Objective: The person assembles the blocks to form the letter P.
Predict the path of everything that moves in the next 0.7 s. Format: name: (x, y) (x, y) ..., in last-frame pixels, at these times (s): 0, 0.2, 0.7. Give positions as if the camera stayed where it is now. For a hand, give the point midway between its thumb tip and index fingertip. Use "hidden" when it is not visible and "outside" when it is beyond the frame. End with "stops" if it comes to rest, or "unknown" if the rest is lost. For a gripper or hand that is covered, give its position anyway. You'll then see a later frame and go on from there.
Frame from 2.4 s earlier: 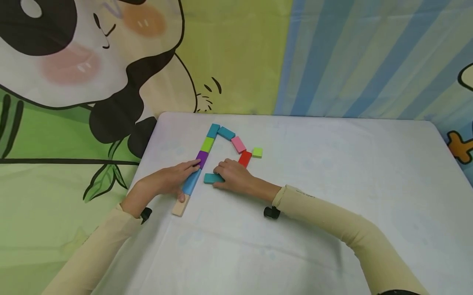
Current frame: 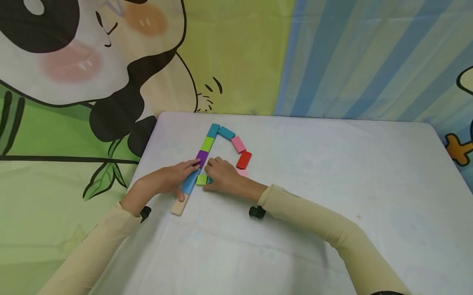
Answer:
right hand: (202, 181) (210, 179) (220, 176)

